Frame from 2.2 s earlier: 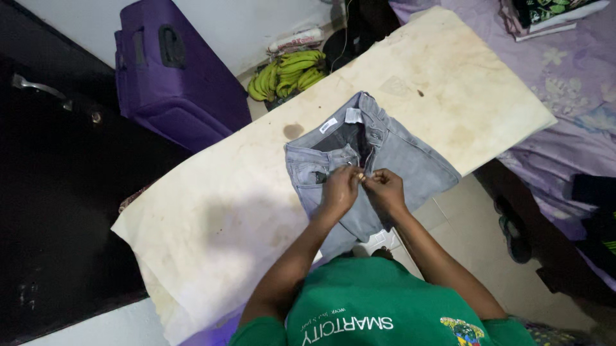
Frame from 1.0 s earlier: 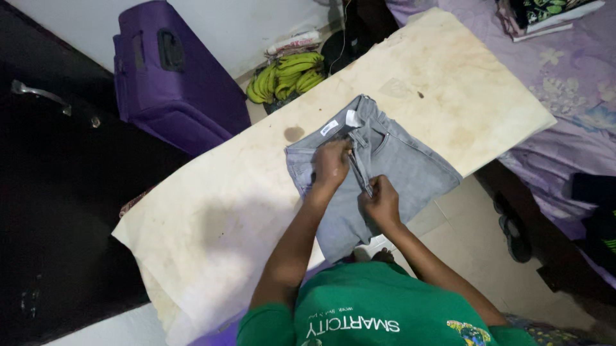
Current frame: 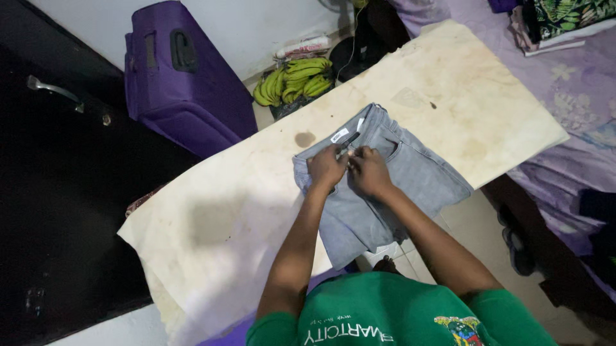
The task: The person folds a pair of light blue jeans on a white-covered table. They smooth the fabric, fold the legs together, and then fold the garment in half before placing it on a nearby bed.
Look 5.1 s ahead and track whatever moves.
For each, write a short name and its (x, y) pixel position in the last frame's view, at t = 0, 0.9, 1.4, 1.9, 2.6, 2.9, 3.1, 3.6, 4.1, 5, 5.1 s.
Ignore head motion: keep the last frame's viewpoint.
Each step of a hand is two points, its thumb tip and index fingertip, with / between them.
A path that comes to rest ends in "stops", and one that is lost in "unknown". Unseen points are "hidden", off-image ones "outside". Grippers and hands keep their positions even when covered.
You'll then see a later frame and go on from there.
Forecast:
light blue jeans: (377, 183) (366, 184) (381, 183) (389, 172) (387, 173) (389, 176) (393, 175) (396, 168) (391, 174) (398, 171) (392, 171)
left hand: (345, 154)/(341, 153) (377, 133)/(383, 129) (401, 123)/(398, 114) (395, 95)/(395, 90) (407, 121)/(402, 111) (351, 141)/(347, 134) (338, 161)/(325, 150) (317, 145)/(315, 136) (318, 167)/(305, 145) (325, 153)/(325, 143) (340, 168)/(338, 164)
right hand: (351, 166)/(349, 158) (431, 170)/(433, 168) (453, 199)/(444, 196) (493, 159)/(500, 166) (420, 163)/(426, 141) (422, 163)/(430, 142) (424, 159)/(431, 143) (339, 230)/(339, 219) (327, 233)/(331, 228) (353, 189)/(349, 172) (359, 192)/(362, 174)

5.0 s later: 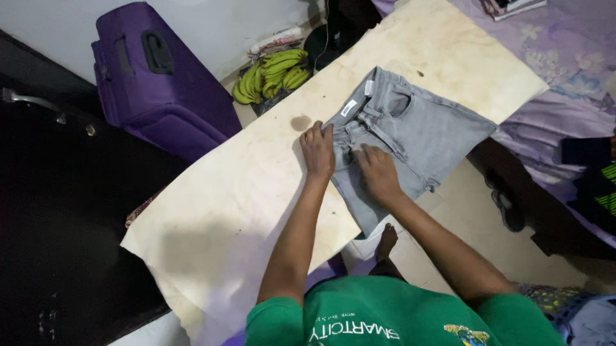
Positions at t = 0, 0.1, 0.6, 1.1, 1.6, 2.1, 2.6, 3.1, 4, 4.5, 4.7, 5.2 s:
light blue jeans: (406, 144) (400, 145) (402, 147) (404, 148) (406, 151) (398, 155) (391, 153) (391, 151) (395, 149) (400, 149) (406, 152) (394, 160)
left hand: (329, 137)/(329, 126) (346, 150)/(343, 146) (360, 160)/(350, 159) (355, 153)/(343, 148) (345, 145)/(322, 129) (374, 114)/(363, 102) (367, 100)/(358, 105) (384, 73)/(376, 80) (431, 94)/(427, 92) (443, 100)/(414, 96) (437, 95)/(404, 95) (419, 100)/(394, 101)
right hand: (363, 170)/(357, 152) (369, 171)/(370, 153) (362, 174)/(366, 155) (359, 175)/(365, 155) (353, 191)/(369, 164) (393, 147)/(392, 127) (385, 128)/(396, 104) (410, 94)/(415, 93) (453, 110)/(455, 110) (469, 128)/(477, 137) (476, 129)/(471, 139) (471, 115)/(474, 111)

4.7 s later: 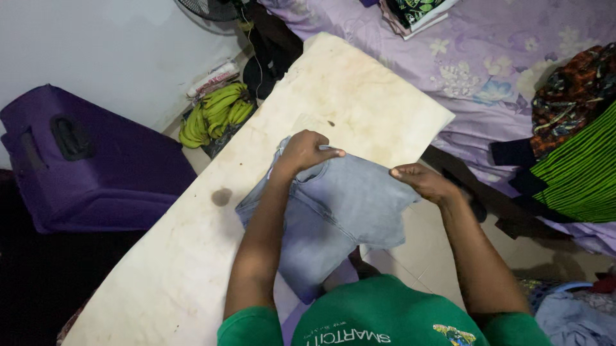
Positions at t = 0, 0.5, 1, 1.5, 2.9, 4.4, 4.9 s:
light blue jeans: (327, 211) (323, 214) (323, 213) (317, 207) (328, 208) (340, 214) (345, 178)
left hand: (343, 156)/(314, 156) (336, 150)/(314, 152) (307, 153)/(299, 137) (297, 147)/(283, 158) (256, 213)/(246, 202) (271, 166)/(270, 166) (304, 140)/(289, 132)
right hand: (392, 177)/(390, 184) (386, 161)/(389, 155) (334, 186)/(336, 161) (331, 178)/(334, 154) (290, 219)/(290, 191) (386, 233)/(378, 229) (394, 165)/(392, 166)

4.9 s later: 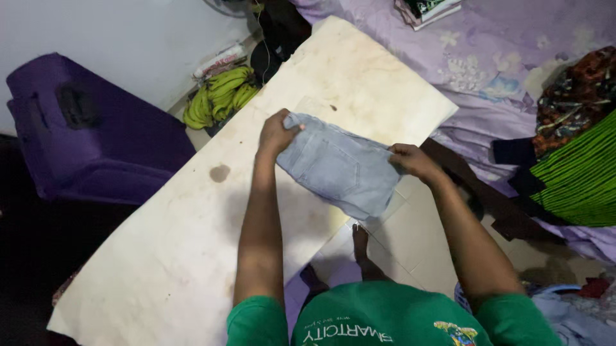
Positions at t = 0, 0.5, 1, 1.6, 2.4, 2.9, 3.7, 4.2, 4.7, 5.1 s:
light blue jeans: (342, 167) (338, 171) (341, 164) (335, 167) (360, 207) (337, 234) (296, 172) (298, 181) (306, 177) (304, 176)
left hand: (303, 125)/(290, 117) (310, 128)/(303, 114) (322, 108)/(314, 101) (316, 169)/(297, 151) (340, 259)/(321, 244) (300, 264)/(294, 264) (287, 222)/(272, 211) (266, 230)/(265, 218) (272, 197)/(271, 196) (265, 201)/(264, 204)
right hand: (392, 158)/(390, 159) (381, 161)/(387, 154) (359, 137)/(366, 132) (345, 158)/(343, 141) (380, 219)/(373, 192) (353, 181)/(341, 144) (305, 197)/(306, 186) (303, 201)/(304, 176) (288, 211)/(277, 191) (288, 206)/(281, 180)

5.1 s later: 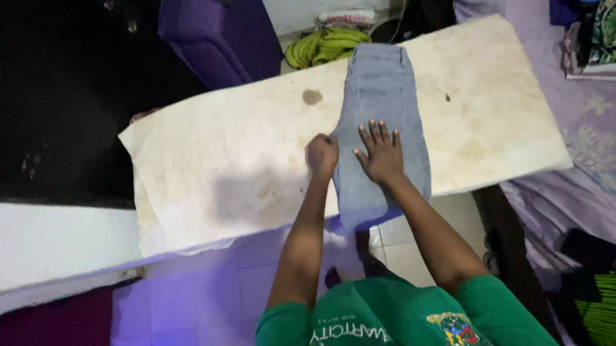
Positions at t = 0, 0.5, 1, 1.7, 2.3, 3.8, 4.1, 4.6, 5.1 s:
light blue jeans: (381, 135) (375, 133) (374, 138) (376, 155) (374, 146) (380, 143) stops
left hand: (332, 139)/(328, 142) (348, 107)/(338, 105) (339, 157)/(328, 156) (346, 178)/(339, 179) (343, 181)/(334, 182) (337, 155)/(332, 167) (331, 150)/(324, 160) (342, 191)/(335, 191) (345, 190)/(337, 190)
right hand: (354, 150)/(361, 125) (364, 126)/(375, 101) (396, 146)/(413, 124) (423, 167)/(428, 169) (420, 163)/(426, 170) (360, 190)/(363, 176) (361, 193)/(363, 176) (359, 189)/(363, 172) (367, 184)/(368, 170)

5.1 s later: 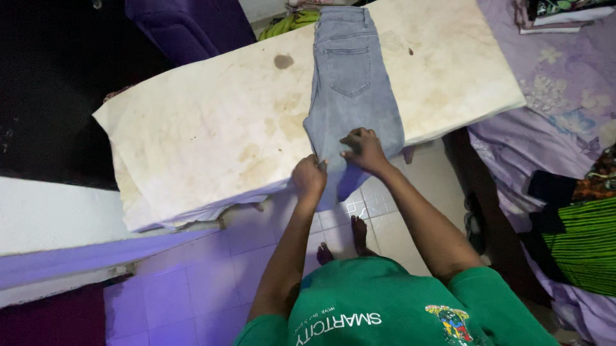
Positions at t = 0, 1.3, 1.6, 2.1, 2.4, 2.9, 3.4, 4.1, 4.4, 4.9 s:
light blue jeans: (352, 110) (348, 124) (352, 128) (345, 117) (339, 108) (346, 115) (348, 113) (360, 114) (348, 102) (346, 96)
left hand: (325, 161)/(317, 163) (316, 156)/(316, 151) (339, 178)/(329, 179) (306, 115)/(292, 118) (316, 151)/(306, 155) (322, 151)/(312, 151) (330, 157)/(322, 162) (327, 113)/(324, 103) (315, 84)/(289, 68) (345, 129)/(327, 107)
right hand: (345, 152)/(345, 139) (385, 160)/(382, 153) (391, 147)/(388, 137) (386, 96)/(396, 101) (369, 141)/(381, 138) (386, 135)/(397, 133) (388, 143)/(399, 144) (406, 80)/(399, 81) (384, 66)/(407, 35) (352, 123)/(362, 95)

